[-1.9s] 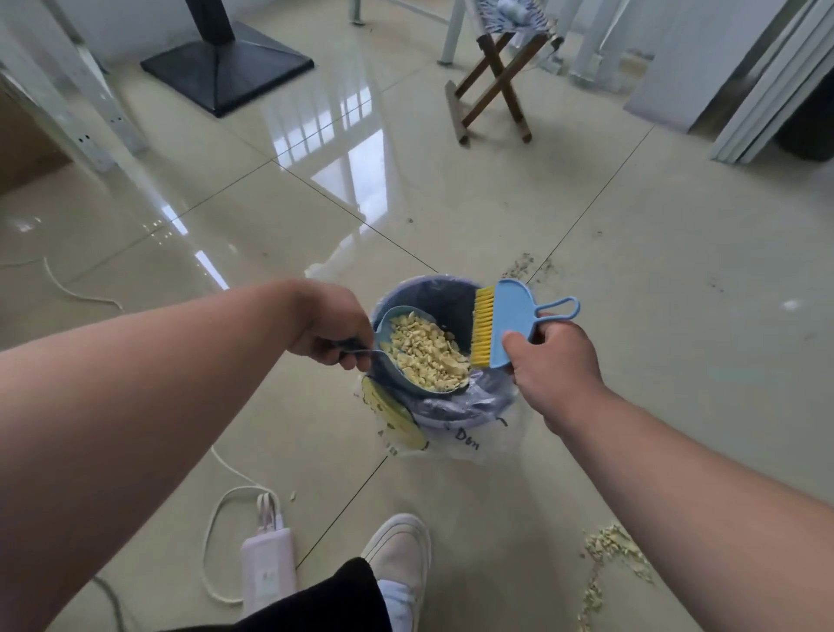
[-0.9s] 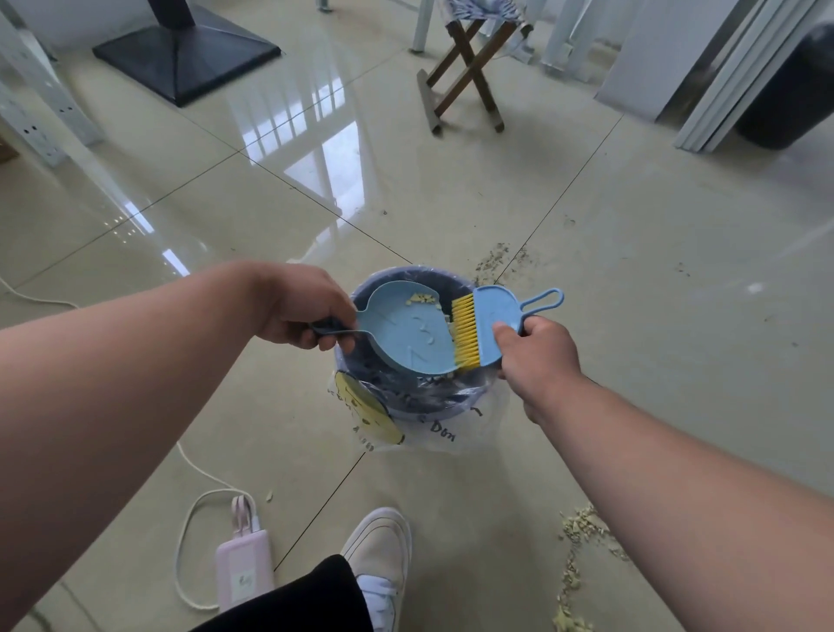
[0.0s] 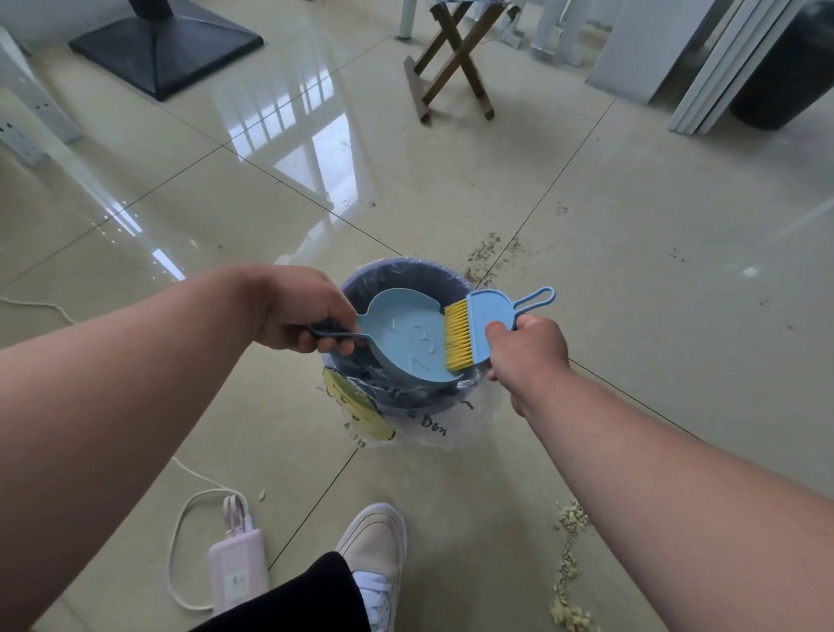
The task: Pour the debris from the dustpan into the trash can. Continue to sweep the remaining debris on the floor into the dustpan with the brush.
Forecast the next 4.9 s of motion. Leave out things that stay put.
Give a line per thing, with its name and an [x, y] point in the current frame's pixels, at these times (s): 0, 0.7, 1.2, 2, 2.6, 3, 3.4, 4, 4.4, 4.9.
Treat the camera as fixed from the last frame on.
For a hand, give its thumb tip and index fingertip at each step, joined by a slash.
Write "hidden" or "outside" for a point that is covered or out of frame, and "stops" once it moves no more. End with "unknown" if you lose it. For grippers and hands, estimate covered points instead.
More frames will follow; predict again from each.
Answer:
small blue dustpan: [405, 336] [573, 343] [601, 459] [499, 510] [491, 503] [492, 498] [491, 504] [485, 521] [480, 530] [479, 533]
blue hand brush with yellow bristles: [483, 327] [688, 362] [713, 481] [589, 593] [569, 608] [594, 560] [601, 611] [617, 576] [618, 550] [567, 577]
left hand: [348, 332]/[353, 345] [515, 355]/[507, 376] [554, 458]/[542, 475] [456, 500]/[450, 514] [453, 496]/[447, 508] [446, 486]/[452, 495] [443, 491]/[452, 501] [433, 508]/[444, 518] [427, 517]/[439, 526] [425, 520]/[440, 526]
right hand: [497, 324]/[491, 331] [692, 375]/[693, 376] [712, 494]/[715, 496] [607, 609]/[606, 608] [592, 615]/[591, 611] [618, 567]/[616, 564] [626, 615]/[625, 612] [643, 578]/[643, 572] [644, 557]/[642, 553] [589, 586]/[586, 580]

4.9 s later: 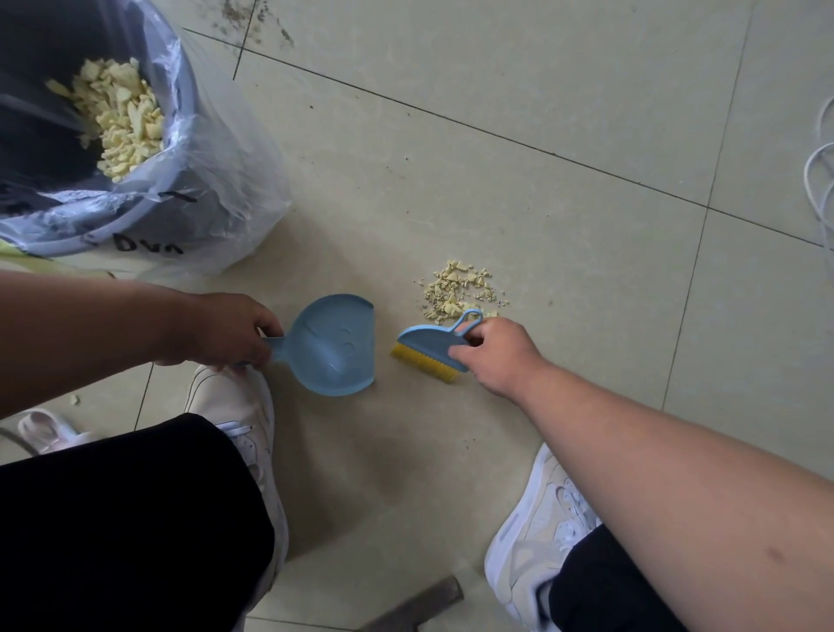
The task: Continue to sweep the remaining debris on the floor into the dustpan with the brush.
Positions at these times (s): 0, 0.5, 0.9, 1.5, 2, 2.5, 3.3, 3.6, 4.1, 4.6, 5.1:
small blue dustpan: [328, 345] [331, 344] [349, 325] [358, 296] [358, 296] [359, 296] [363, 299] [360, 300] [349, 316] [347, 320] [340, 322]
blue hand brush with yellow bristles: [434, 349] [464, 310] [517, 284] [534, 270] [445, 288] [544, 293] [404, 290] [379, 295] [534, 299] [420, 329] [357, 310]
left hand: [256, 357]/[278, 356] [262, 356]/[283, 347] [289, 324]/[297, 329] [304, 291]/[295, 306] [307, 291]/[302, 306] [304, 292]/[305, 310] [308, 296]/[309, 315] [305, 300]/[313, 313] [292, 311]/[279, 331] [291, 319]/[276, 339] [288, 324]/[281, 340]
right hand: [454, 349]/[454, 344] [482, 313]/[486, 318] [528, 296]/[534, 290] [545, 295]/[538, 288] [479, 305]/[452, 288] [555, 320]/[545, 304] [402, 320]/[411, 299] [386, 325]/[385, 307] [536, 330]/[533, 311] [412, 356]/[424, 318] [360, 341]/[358, 302]

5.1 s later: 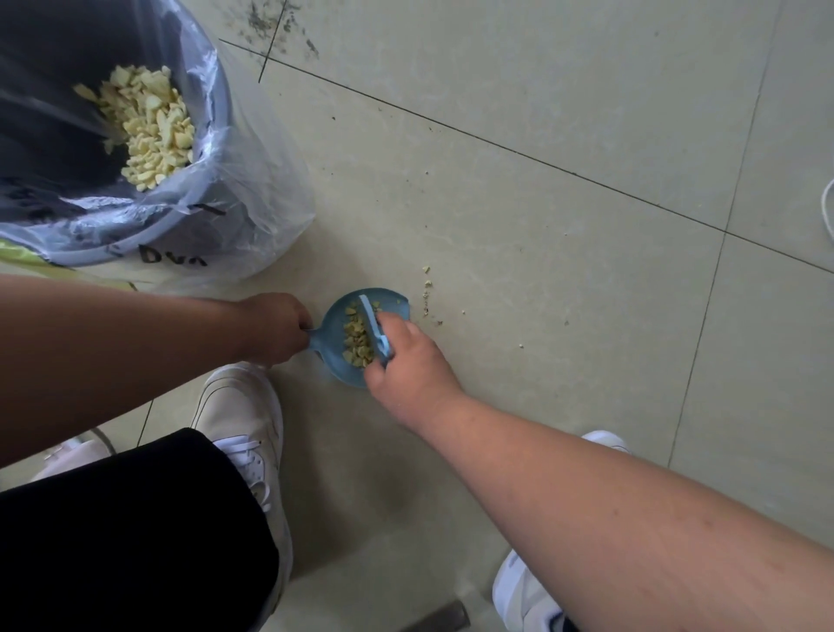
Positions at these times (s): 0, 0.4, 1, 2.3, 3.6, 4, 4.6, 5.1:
small blue dustpan: [354, 335] [353, 336] [338, 329] [341, 337] [343, 349] [346, 349] [356, 350] [346, 338]
blue hand brush with yellow bristles: [374, 324] [483, 269] [414, 331] [483, 313] [453, 310] [452, 340] [400, 338] [598, 287]
left hand: [303, 336]/[295, 352] [291, 335]/[286, 351] [275, 330]/[269, 347] [274, 334]/[264, 356] [280, 343]/[269, 358] [288, 349]/[280, 368] [291, 350]/[283, 373] [285, 338]/[282, 357]
right hand: [376, 357]/[375, 316] [492, 298]/[484, 283] [445, 357]/[419, 331] [485, 345]/[482, 305] [453, 347]/[451, 332] [450, 372]/[450, 363] [404, 373]/[396, 365] [598, 315]/[598, 314]

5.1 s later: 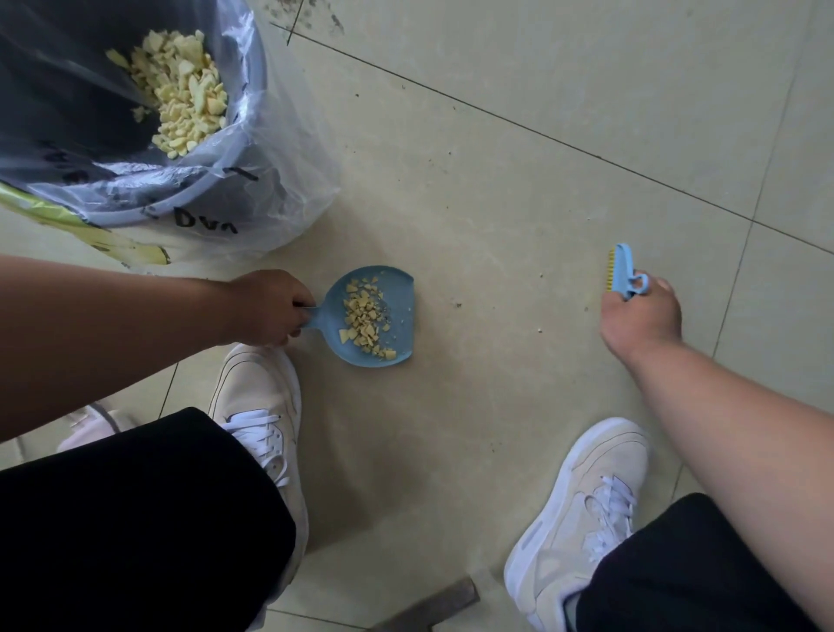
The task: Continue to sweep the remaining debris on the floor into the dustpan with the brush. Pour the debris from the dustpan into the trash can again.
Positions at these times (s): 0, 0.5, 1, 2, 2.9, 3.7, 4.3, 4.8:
small blue dustpan: [366, 317] [350, 306] [337, 311] [360, 313] [399, 213] outside outside outside
blue hand brush with yellow bristles: [622, 271] [481, 316] [600, 313] [425, 292] [536, 130] outside outside outside
left hand: [306, 315]/[303, 333] [291, 303]/[288, 320] [276, 308]/[273, 324] [298, 313]/[297, 330] [280, 215]/[288, 249] outside outside outside
right hand: [621, 299]/[620, 299] [498, 353]/[484, 317] [597, 341]/[597, 319] [434, 326]/[425, 324] [562, 150]/[554, 157] outside outside outside

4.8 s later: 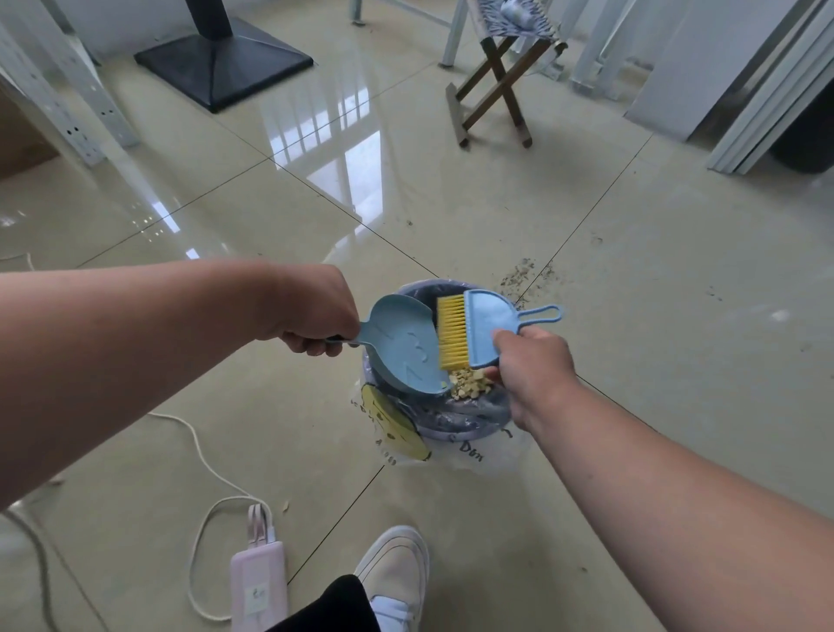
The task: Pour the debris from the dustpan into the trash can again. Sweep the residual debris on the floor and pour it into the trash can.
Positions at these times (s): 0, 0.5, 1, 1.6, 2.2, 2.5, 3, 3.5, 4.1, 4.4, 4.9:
small blue dustpan: [403, 343] [398, 323] [434, 336] [664, 410] [661, 556] [612, 510] [563, 494] [540, 452] [537, 464] [533, 472] [536, 480]
blue hand brush with yellow bristles: [481, 328] [500, 335] [519, 339] outside outside outside [706, 502] [765, 483] [604, 477] [653, 414] [610, 526]
left hand: [341, 332]/[340, 350] [338, 308]/[336, 324] [373, 328]/[354, 338] [624, 410]/[558, 403] [611, 520]/[606, 534] [571, 495]/[567, 511] [526, 485]/[514, 500] [502, 456]/[496, 471] [499, 465]/[500, 482] [495, 469]/[498, 486] [499, 473]/[494, 491]
right hand: [499, 341]/[490, 340] [515, 338]/[507, 349] [535, 353]/[528, 353] outside outside outside [716, 527]/[703, 516] [780, 506]/[771, 493] [637, 508]/[604, 477] [668, 432]/[654, 416] [668, 567]/[618, 534]

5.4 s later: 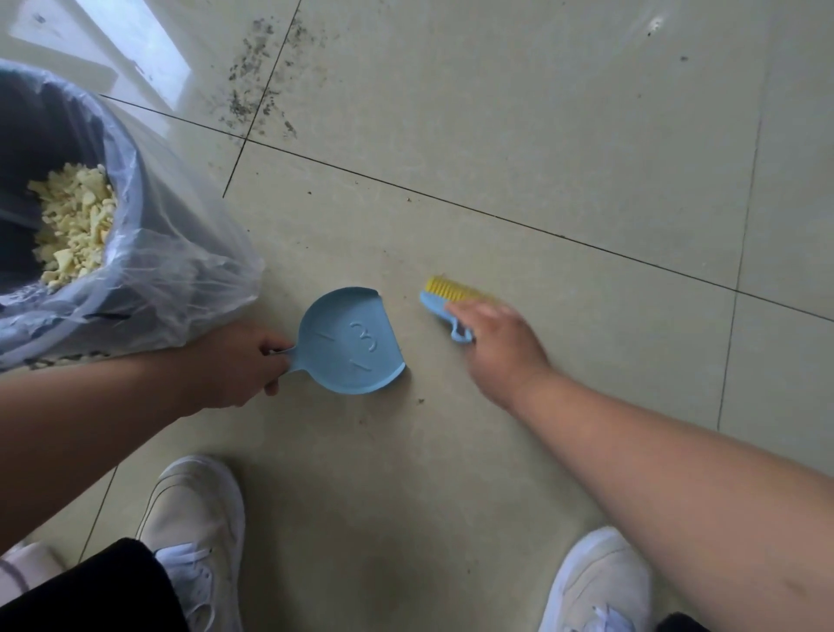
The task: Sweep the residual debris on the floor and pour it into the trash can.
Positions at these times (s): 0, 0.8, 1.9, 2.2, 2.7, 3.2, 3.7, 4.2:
small blue dustpan: [347, 341] [354, 351] [354, 356] [357, 359] [361, 359] [351, 369] [343, 367] [359, 300]
blue hand brush with yellow bristles: [447, 304] [713, 305] [619, 282] [652, 304] [478, 318] [526, 295] [361, 353] [459, 184]
left hand: [293, 356]/[292, 377] [304, 359]/[301, 378] [303, 364]/[306, 385] [302, 369]/[293, 393] [308, 369]/[303, 393] [299, 373]/[290, 398] [293, 374]/[291, 399] [266, 318]/[241, 366]
right hand: [476, 339]/[450, 313] [714, 334]/[711, 306] [636, 314]/[624, 279] [656, 344]/[657, 320] [485, 363]/[492, 334] [538, 335]/[540, 302] [385, 394]/[378, 365] [474, 212]/[469, 220]

